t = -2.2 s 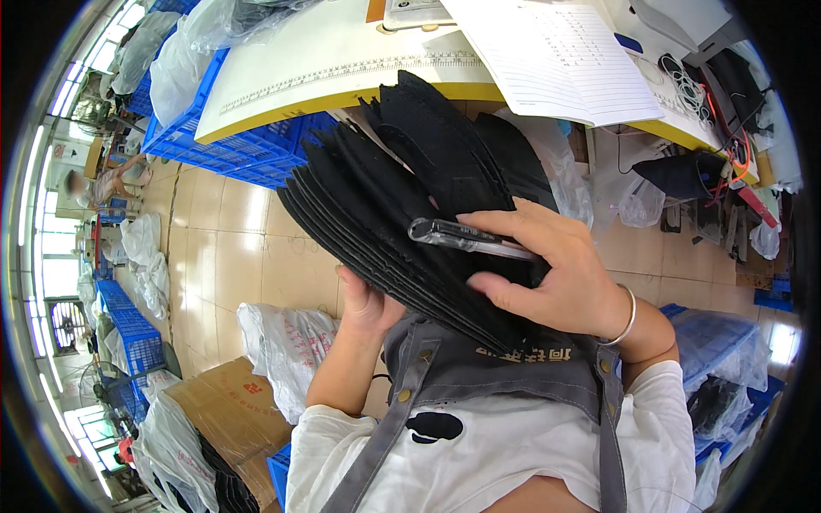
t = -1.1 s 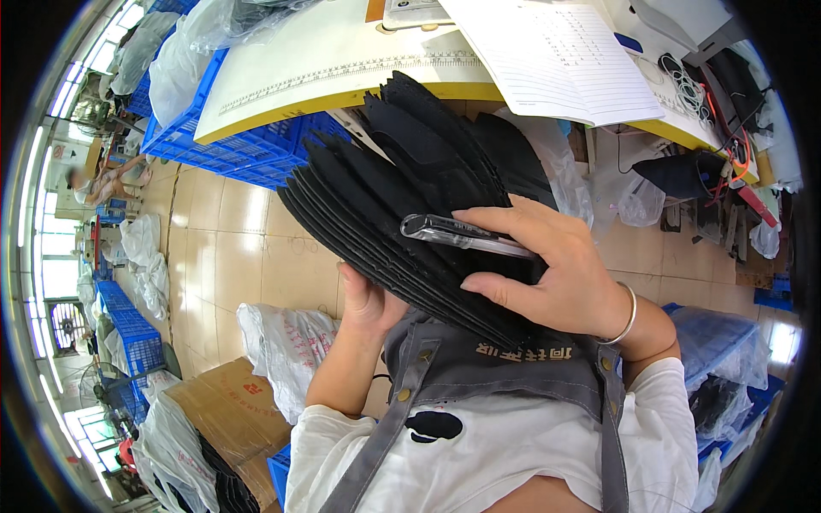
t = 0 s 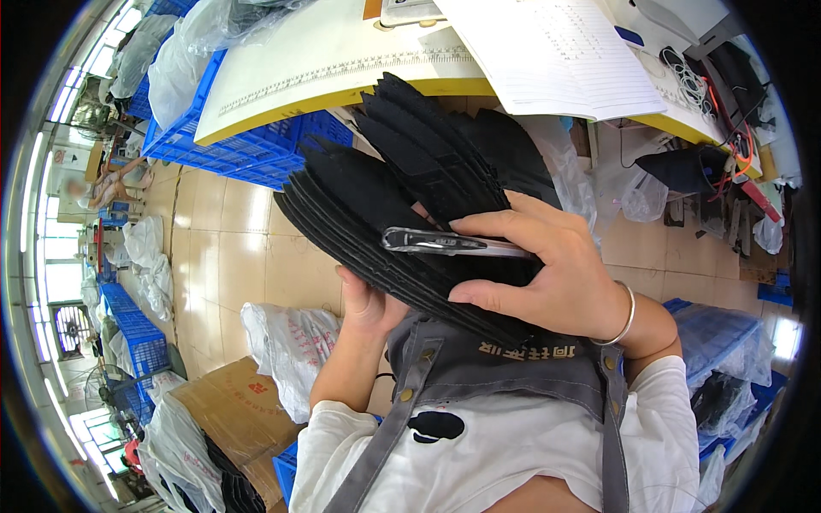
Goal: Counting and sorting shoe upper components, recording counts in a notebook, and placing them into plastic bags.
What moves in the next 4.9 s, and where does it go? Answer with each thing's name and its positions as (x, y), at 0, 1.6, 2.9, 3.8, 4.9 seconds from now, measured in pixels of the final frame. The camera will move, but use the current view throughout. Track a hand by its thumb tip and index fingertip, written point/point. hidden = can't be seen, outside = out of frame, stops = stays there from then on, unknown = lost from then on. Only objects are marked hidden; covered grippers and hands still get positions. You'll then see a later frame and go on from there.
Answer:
bundle of black shoe uppers: (408, 215) (404, 216) (449, 190) (479, 192) (471, 195)
clear ballpoint pen: (454, 244) (456, 252) (547, 149) (647, 26) (632, 22)
right hand: (464, 286)/(472, 227) (486, 262)/(462, 225) (547, 184)/(544, 120) (598, 19)/(608, 48) (606, 31)/(615, 50)

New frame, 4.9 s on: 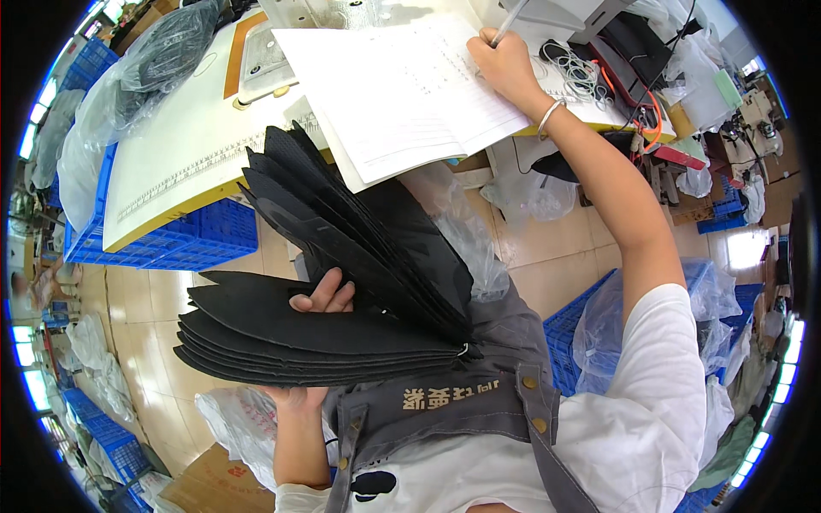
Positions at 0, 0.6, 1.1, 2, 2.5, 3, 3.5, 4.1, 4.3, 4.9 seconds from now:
bundle of black shoe uppers: (344, 282) (336, 280) (313, 293) (292, 293) (284, 292) stops
clear ballpoint pen: (505, 26) (529, 22) (533, 276) (427, 350) (418, 353) (406, 356) (405, 363) (405, 368) (403, 369) (411, 368)
left hand: (244, 387)/(309, 295) (248, 388)/(310, 290) (270, 387)/(317, 260) (267, 401)/(315, 273) (267, 401)/(310, 274) (270, 399)/(311, 282) (273, 394)/(311, 285) (269, 397)/(307, 274) (269, 398)/(306, 272) (276, 390)/(306, 276)
right hand: (476, 44)/(489, 62) (482, 38)/(491, 58) (423, 224)/(386, 216) (356, 348)/(328, 307) (365, 329)/(331, 324) (349, 358)/(323, 327) (356, 355)/(320, 325) (348, 357)/(321, 327) (346, 355)/(319, 329) (353, 344)/(320, 325)

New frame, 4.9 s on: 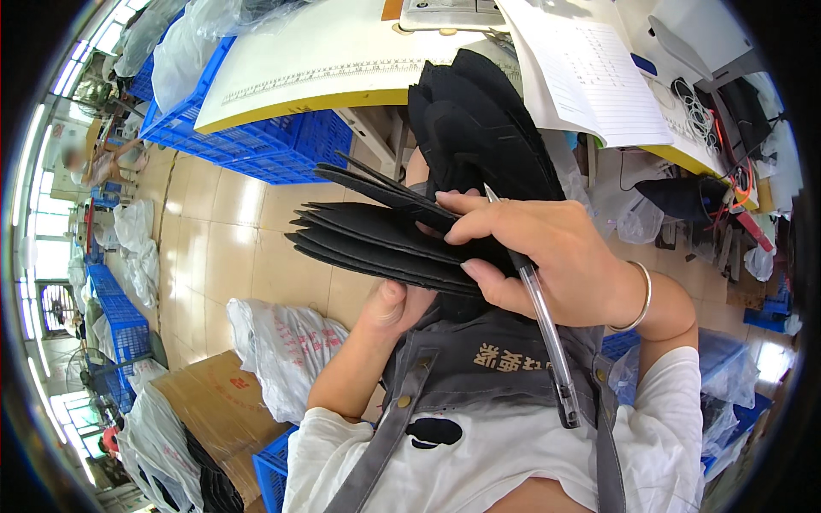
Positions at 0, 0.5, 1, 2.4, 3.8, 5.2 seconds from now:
bundle of black shoe uppers: (436, 192) (480, 199) (490, 202) (494, 192) (670, 143) (409, 226)
clear ballpoint pen: (539, 301) (704, 116) (653, 69) (629, 62) hidden (624, 57)
translucent plastic bag: (567, 167) (567, 167) (567, 167) (567, 167) (567, 167) (429, 123)
left hand: (393, 288)/(442, 195) (407, 268)/(444, 231) (404, 267)/(438, 226) (424, 244)/(470, 194) (404, 179)/(411, 180) (343, 214)/(365, 199)
right hand: (486, 266)/(471, 234) (655, 57)/(629, 61) (608, 55)/(622, 82) (643, 86)/(659, 93) (741, 309)/(753, 184) (435, 174)/(445, 159)

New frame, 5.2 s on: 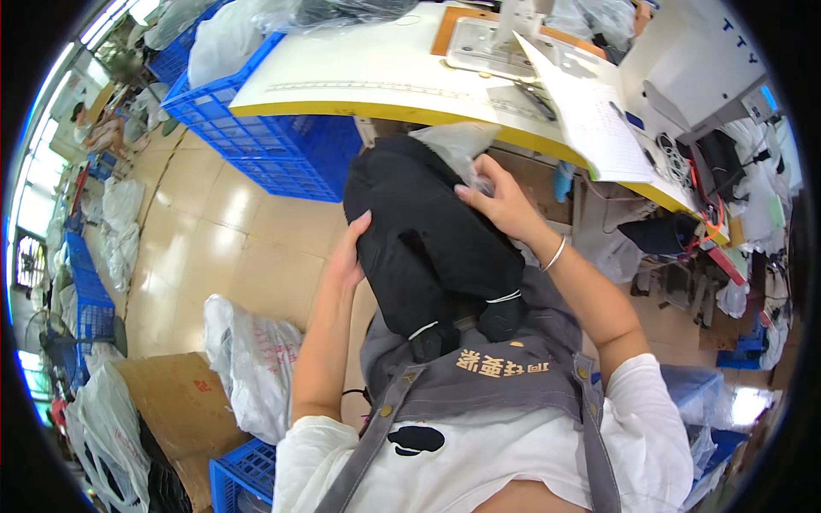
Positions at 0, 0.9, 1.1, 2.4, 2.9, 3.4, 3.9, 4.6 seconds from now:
bundle of black shoe uppers: (430, 231) (399, 235) stops
translucent plastic bag: (459, 146) (304, 151) (296, 143) (306, 171) (327, 162) (337, 161) (334, 161) (349, 180)
left hand: (368, 213)/(387, 206) (358, 220)/(308, 208) (361, 211)/(340, 190) (311, 193)/(313, 202) (318, 194)/(332, 203) (334, 196)/(333, 178) (338, 191)/(332, 182) (334, 235)/(323, 227)
right hand: (462, 187)/(469, 177) (328, 58)/(320, 74) (315, 55)/(303, 74) (402, 165)/(407, 156) (414, 159)/(426, 172) (422, 162)/(423, 162) (411, 149)/(417, 152) (433, 181)/(424, 172)

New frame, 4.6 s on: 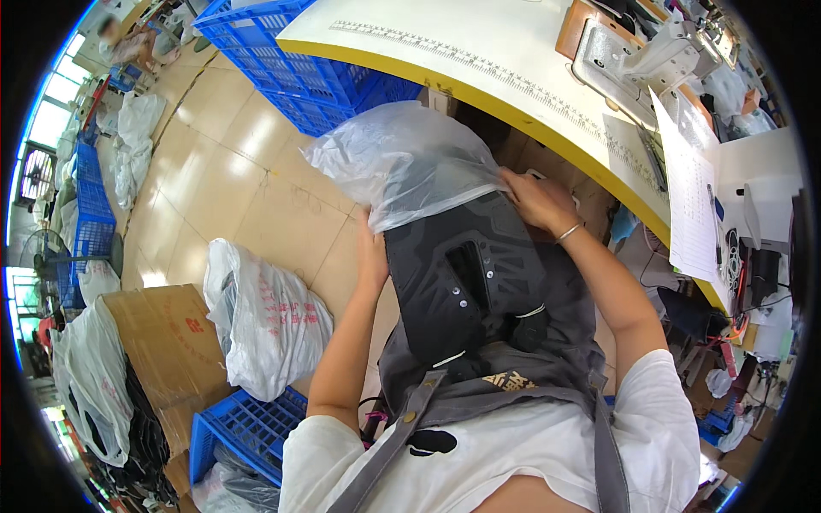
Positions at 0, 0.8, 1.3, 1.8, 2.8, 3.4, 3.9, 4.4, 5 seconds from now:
bundle of black shoe uppers: (462, 256) (462, 256) (462, 256) (462, 256) (373, 218) (575, 343) (624, 390) (607, 360) (649, 384)
translucent plastic bag: (410, 160) (437, 186) (436, 191) (492, 221) (344, 260) (621, 362) (684, 420) (647, 406) (696, 420)
left hand: (377, 219)/(366, 204) (389, 263)/(393, 239) (402, 312)/(407, 288) (407, 301)/(406, 295) (110, 255)/(108, 248) (408, 396)/(421, 385) (532, 445)/(460, 394) (543, 449)/(650, 296) (704, 377)/(652, 390)
right hand: (506, 189)/(498, 175) (534, 222)/(520, 204) (560, 264)/(548, 237) (560, 344)/(552, 321) (686, 71)/(698, 129) (756, 288)/(744, 319) (767, 384)/(751, 369) (760, 347)/(744, 389) (764, 376)/(731, 405)

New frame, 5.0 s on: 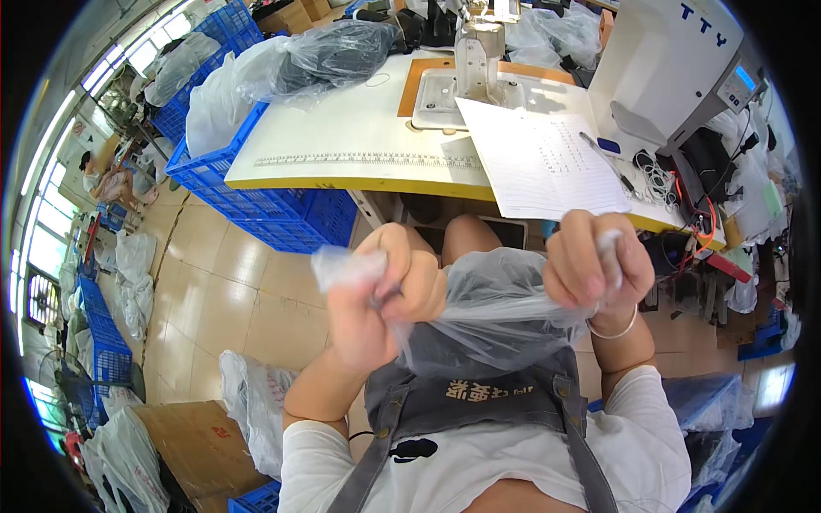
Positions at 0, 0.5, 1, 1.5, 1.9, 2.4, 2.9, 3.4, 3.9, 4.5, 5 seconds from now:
bundle of black shoe uppers: (488, 314) (480, 329) (468, 368) (463, 396) (462, 370) (462, 381) (465, 375) (498, 342) (485, 350) (446, 358) (461, 322)
translucent plastic bag: (485, 308) (482, 330) (462, 370) (473, 393) (456, 377) (454, 383) (466, 372) (498, 334) (489, 333) (450, 355) (462, 321)
left hand: (363, 253)/(373, 289) (345, 290)/(364, 304) (498, 417)/(521, 400) (486, 360)/(499, 329) (476, 337)/(523, 285) (463, 319)/(480, 307) (508, 310)/(510, 331) (453, 315)/(464, 278) (454, 303)/(454, 285) (457, 310)/(481, 278) (405, 299)/(409, 287)
right hand: (649, 225)/(626, 285) (657, 211)/(622, 294) (533, 337)/(536, 368) (491, 405)/(469, 345) (484, 344)/(472, 312) (523, 352)/(519, 349) (525, 366)/(521, 370) (502, 287)/(497, 281) (501, 319)/(488, 256) (490, 329)/(474, 304) (531, 316)/(538, 311)

